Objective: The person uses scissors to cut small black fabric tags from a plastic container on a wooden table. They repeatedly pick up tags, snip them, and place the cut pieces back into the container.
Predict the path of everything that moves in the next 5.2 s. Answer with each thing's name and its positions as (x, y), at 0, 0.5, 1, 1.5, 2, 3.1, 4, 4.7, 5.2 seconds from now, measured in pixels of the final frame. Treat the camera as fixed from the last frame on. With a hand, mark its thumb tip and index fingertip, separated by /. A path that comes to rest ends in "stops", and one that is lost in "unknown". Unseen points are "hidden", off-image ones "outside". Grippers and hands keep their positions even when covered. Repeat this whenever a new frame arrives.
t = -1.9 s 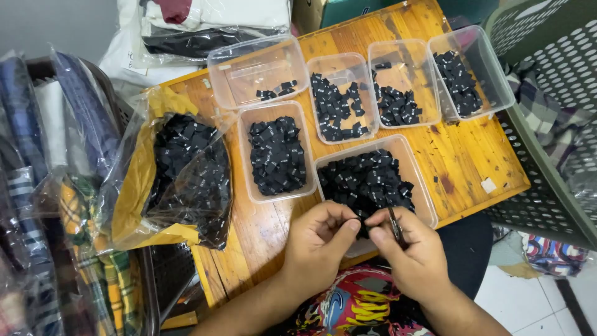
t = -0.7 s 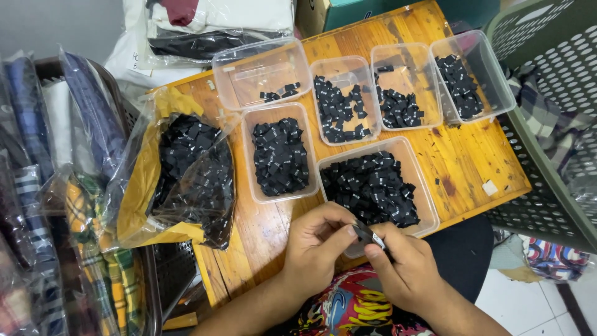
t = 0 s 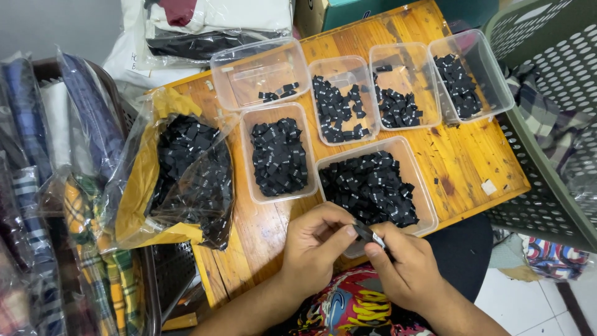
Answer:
small black thread snips: (375, 240) (375, 239) (416, 215) (434, 194) (384, 201) (394, 182) (384, 206) (390, 202) (417, 198)
small black fabric tag: (359, 231) (359, 230) (341, 202) hidden hidden hidden hidden hidden hidden
small black fabric tag: hidden hidden hidden hidden hidden hidden hidden (372, 205) (372, 217)
left hand: (353, 227)/(355, 227) (355, 227)/(355, 227) (342, 213)/(341, 200) (307, 180)/(302, 170) (324, 191)/(327, 183) (308, 196)/(306, 189) (308, 200)/(308, 190) (323, 202)/(325, 193) (369, 226)/(373, 213)
right hand: (371, 246)/(368, 246) (371, 246)/(368, 246) (418, 224)/(399, 227) (437, 204)/(414, 209) (372, 199)/(361, 197) (389, 191)/(398, 191) (390, 219)/(385, 207) (372, 210)/(382, 209) (376, 216)/(414, 215)

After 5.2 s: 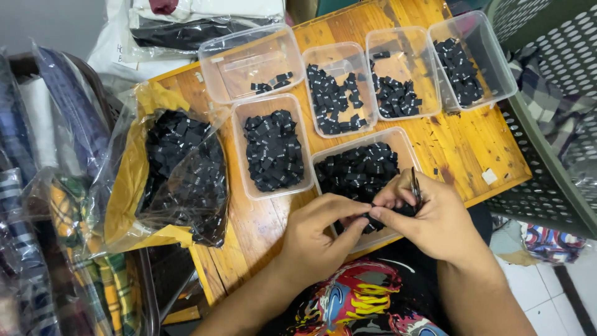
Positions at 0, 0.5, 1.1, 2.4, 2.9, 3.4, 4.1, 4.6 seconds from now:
small black thread snips: (415, 190) (415, 190) (416, 191) (375, 197) (410, 181) (396, 194) (387, 169) (416, 169)
small black fabric tag: (369, 212) (354, 209) (363, 212) (292, 183) hidden hidden hidden hidden
left hand: (366, 221)/(370, 208) (351, 212)/(354, 210) (356, 219)/(359, 205) (301, 175)/(298, 172) (330, 195)/(341, 187) (337, 196)/(342, 185) (323, 187)/(324, 177) (330, 192)/(330, 182)
right hand: (374, 210)/(412, 208) (381, 203)/(412, 205) (373, 208)/(409, 206) (369, 205)/(379, 203) (391, 190)/(406, 189) (374, 203)/(382, 199) (384, 178)/(384, 161) (385, 176)/(414, 182)

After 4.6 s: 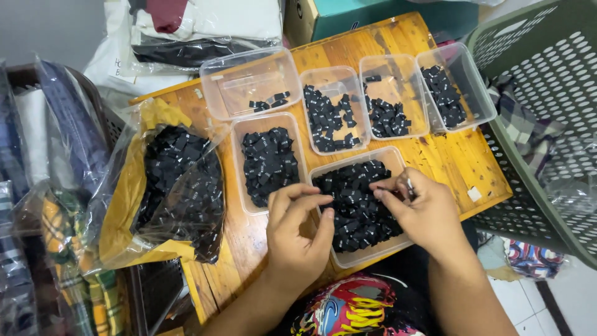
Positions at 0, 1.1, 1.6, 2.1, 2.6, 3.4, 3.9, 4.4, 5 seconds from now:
small black thread snips: (408, 188) (410, 214) (410, 216) (395, 222) (394, 221) (354, 235) stops
small black fabric tag: (375, 190) (361, 234) (353, 223) (355, 230) (357, 229) (342, 222) (345, 224) (348, 228) (350, 227)
left hand: (329, 209)/(330, 199) (355, 231)/(364, 224) (352, 230)/(349, 220) (347, 230)/(342, 227) (355, 232)/(354, 224) (336, 221)/(339, 221) (340, 223)/(342, 221) (344, 228)/(347, 227) (344, 228)/(345, 226)
right hand: (379, 194)/(406, 200) (374, 232)/(401, 233) (359, 232)/(397, 232) (363, 232)/(373, 233) (363, 226)/(363, 231) (356, 242)/(340, 241) (357, 243)/(346, 244) (359, 245)/(350, 249) (360, 242)/(356, 250)

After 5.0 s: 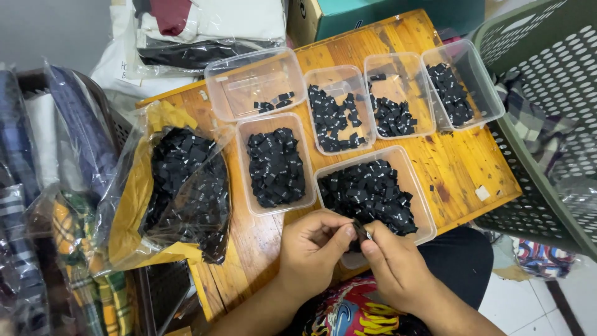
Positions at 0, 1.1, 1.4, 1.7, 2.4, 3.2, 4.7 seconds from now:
small black thread snips: (364, 233) (360, 231) (367, 232) (372, 233) (383, 244) (383, 245) (419, 229)
small black fabric tag: (356, 228) (356, 226) (364, 225) (370, 227) (381, 238) (384, 239) (384, 232)
left hand: (351, 228)/(352, 226) (354, 228)/(353, 229) (359, 226)/(360, 226) (366, 228)/(367, 230) (378, 237)/(379, 235) (378, 238)/(379, 239) (381, 240)/(384, 220)
right hand: (366, 242)/(363, 251) (366, 240)/(358, 246) (373, 241)/(365, 246) (380, 242)/(366, 256) (389, 252)/(376, 265) (389, 255)/(376, 266) (408, 240)/(392, 233)

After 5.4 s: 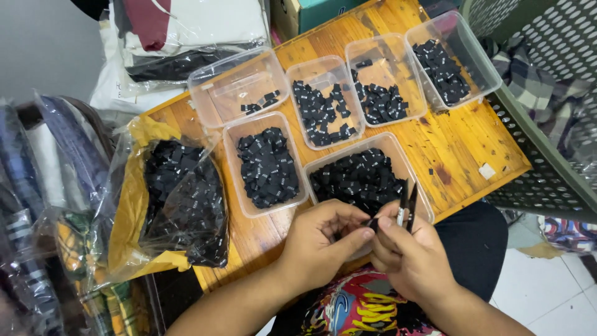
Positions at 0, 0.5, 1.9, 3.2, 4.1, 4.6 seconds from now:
small black thread snips: (406, 211) (409, 224) (402, 229) (367, 235) stops
small black fabric tag: (373, 225) (371, 234) (367, 224) (357, 224) stops
left hand: (369, 233)/(367, 219) (368, 237)/(355, 233) (360, 224)/(360, 222) (352, 225)/(355, 222) stops
right hand: (383, 218)/(382, 225) (385, 233)/(378, 216) (386, 240)/(375, 216) (369, 248)/(357, 250) (367, 244)/(358, 245) (366, 243)/(353, 238)

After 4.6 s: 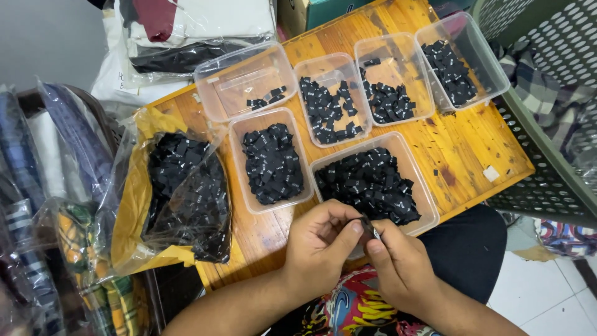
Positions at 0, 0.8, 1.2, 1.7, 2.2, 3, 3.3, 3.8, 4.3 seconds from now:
small black thread snips: (373, 231) (372, 231) (372, 231) (367, 233) (370, 235) (369, 233) (368, 233) (369, 232) (396, 229)
small black fabric tag: (364, 222) (362, 222) (363, 223) (359, 221) (360, 220) (361, 221) (361, 221) (363, 223) (355, 212)
left hand: (358, 223)/(362, 222) (359, 223)/(360, 225) (358, 222)/(359, 224) (356, 221)/(351, 231) (357, 220)/(353, 234) (358, 222)/(357, 233) (359, 222)/(358, 233) (359, 222)/(357, 233) (358, 215)/(356, 224)
right hand: (374, 242)/(359, 237) (373, 242)/(365, 246) (374, 243)/(363, 244) (375, 240)/(361, 257) (379, 238)/(362, 257) (376, 236)/(364, 256) (376, 235)/(363, 255) (375, 234)/(367, 256) (404, 226)/(379, 238)

